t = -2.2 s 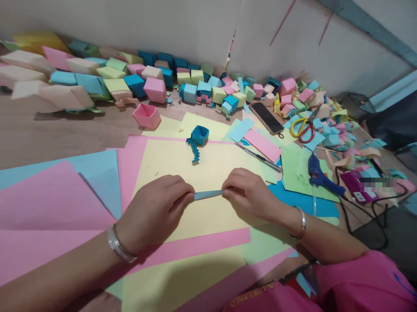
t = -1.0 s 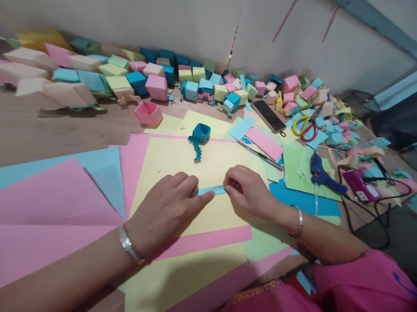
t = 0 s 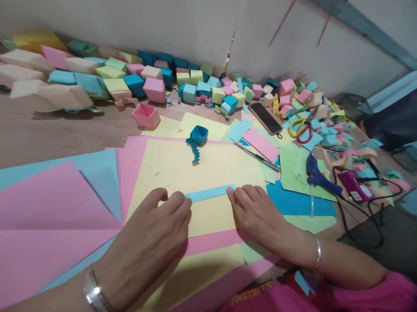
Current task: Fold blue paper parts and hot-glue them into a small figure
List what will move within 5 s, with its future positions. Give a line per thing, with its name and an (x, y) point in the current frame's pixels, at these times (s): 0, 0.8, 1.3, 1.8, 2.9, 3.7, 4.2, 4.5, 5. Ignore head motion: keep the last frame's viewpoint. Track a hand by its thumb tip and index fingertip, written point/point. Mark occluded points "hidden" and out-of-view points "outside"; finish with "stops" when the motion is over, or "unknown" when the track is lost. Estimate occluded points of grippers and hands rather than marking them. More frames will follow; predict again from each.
narrow folded light blue paper strip: (209, 193) (207, 190) (211, 200) (213, 206) hidden hidden hidden hidden hidden
light blue paper rectangle: (240, 130) (240, 130) (237, 124) (232, 116) (208, 207) (212, 193) (211, 194) (216, 190) (217, 194)
left hand: (174, 218)/(174, 230) (192, 204)/(182, 207) (189, 206)/(185, 217) (191, 212)/(186, 228) (187, 206)/(187, 202) (184, 193)/(193, 191) (186, 189)/(191, 189) (178, 204)/(199, 201) (194, 206)/(199, 208)
right hand: (238, 205)/(228, 195) (257, 162)/(246, 159) unknown

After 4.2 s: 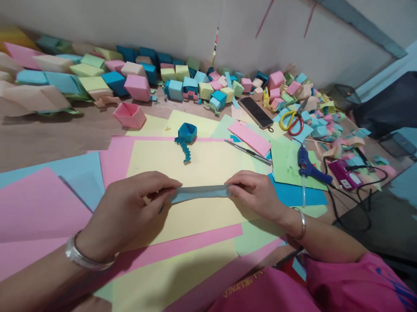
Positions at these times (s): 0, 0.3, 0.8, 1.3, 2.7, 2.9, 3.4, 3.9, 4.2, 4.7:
light blue paper rectangle: (201, 192) (205, 188) (207, 192) (204, 191) (206, 190) (205, 189) (210, 189) (213, 190) (209, 190) (195, 193)
left hand: (173, 190)/(179, 189) (165, 205)/(188, 201) (183, 206)/(189, 207) (183, 204)/(190, 202) (185, 191)/(188, 196) (189, 194)/(191, 197) (186, 205)/(189, 209) (187, 206)/(188, 209) (188, 208)/(196, 204) (169, 201)/(169, 213)
right hand: (233, 186)/(226, 189) (237, 191)/(231, 193) (235, 190)/(232, 198) (231, 194)/(229, 198) (229, 187)/(227, 192) (229, 188)/(229, 195) (215, 207)/(204, 194) (242, 202)/(231, 190) (222, 207)/(215, 201) (224, 200)/(222, 205)

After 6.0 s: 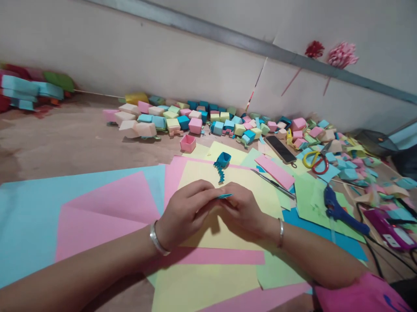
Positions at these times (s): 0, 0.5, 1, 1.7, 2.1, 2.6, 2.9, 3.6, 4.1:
light blue paper rectangle: (223, 197) (211, 185) (213, 183) (216, 199) (216, 211) (222, 207) (222, 243) (204, 187) (224, 210)
left hand: (214, 199)/(226, 195) (213, 186)/(209, 197) (216, 183)/(216, 185) (223, 210)/(219, 205) (231, 207)/(218, 218) (231, 214)/(215, 223) (230, 210)/(217, 227) (197, 170)/(191, 179) (217, 190)/(209, 207)
right hand: (219, 199)/(214, 201) (216, 198)/(218, 212) (217, 199)/(220, 216) (223, 191)/(227, 189) (229, 186)/(234, 191) (234, 183)/(239, 185) (220, 210)/(225, 207) (213, 226)/(209, 228) (219, 199)/(223, 202)

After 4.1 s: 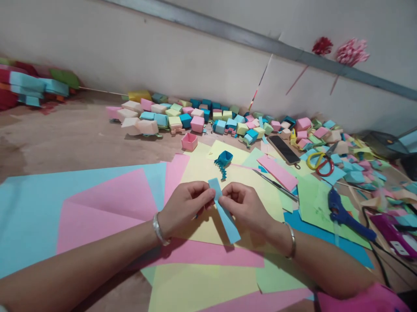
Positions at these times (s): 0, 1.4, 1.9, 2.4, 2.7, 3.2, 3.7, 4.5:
light blue paper rectangle: (224, 211) (221, 207) (212, 187) (215, 187) (214, 192) (216, 188) (215, 189) (222, 206)
left hand: (217, 190)/(209, 207) (214, 184)/(211, 190) (213, 184)/(208, 175) (214, 184)/(210, 175) (211, 181)/(201, 186) (213, 183)/(207, 175) (208, 177)/(210, 176) (210, 200)/(216, 204)
right hand: (219, 199)/(223, 202) (219, 195)/(223, 203) (221, 193)/(217, 196) (224, 189)/(222, 199) (222, 202)/(221, 207) (224, 200)/(221, 206) (224, 197)/(220, 196) (240, 201)/(234, 203)

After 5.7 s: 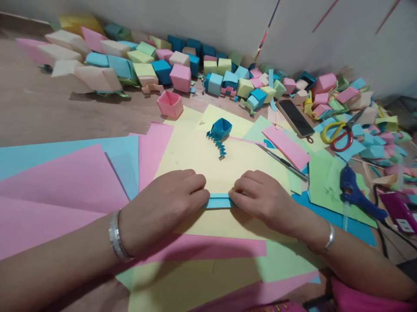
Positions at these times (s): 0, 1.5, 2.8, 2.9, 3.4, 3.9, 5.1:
left hand: (200, 199)/(197, 210) (208, 204)/(203, 211) (200, 206)/(195, 216) (199, 205)/(195, 215) (200, 204)/(196, 217) (198, 209)/(197, 221) (196, 203)/(196, 214)
right hand: (238, 194)/(239, 204) (254, 206)/(252, 212) (243, 199)/(243, 210) (242, 199)/(243, 210) (243, 194)/(244, 207) (244, 205)/(249, 215) (233, 210)/(221, 197)

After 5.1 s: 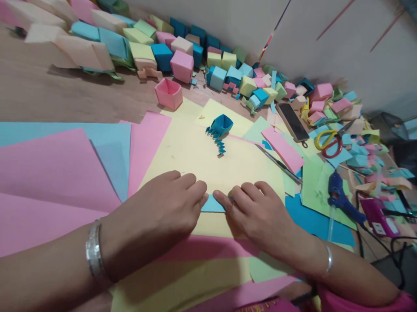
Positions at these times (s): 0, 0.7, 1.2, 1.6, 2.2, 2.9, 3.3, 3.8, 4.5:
light blue paper rectangle: (215, 204) (213, 203) (205, 204) (200, 204) (210, 207) (217, 210) (217, 210) (219, 211) (220, 210)
left hand: (191, 201)/(191, 213) (191, 201)/(188, 214) (180, 207)/(176, 214) (157, 189)/(167, 195) (188, 197)/(191, 205) (180, 214)/(181, 230) (181, 216)/(181, 236) (188, 222)/(182, 243) (185, 229)/(191, 233)
right hand: (229, 210)/(217, 196) (231, 210)/(224, 210) (233, 211)/(224, 210) (234, 213)/(225, 211) (235, 201)/(229, 201) (243, 205)/(243, 222) (240, 215)/(242, 231) (235, 226)/(236, 236) (239, 230)/(223, 210)

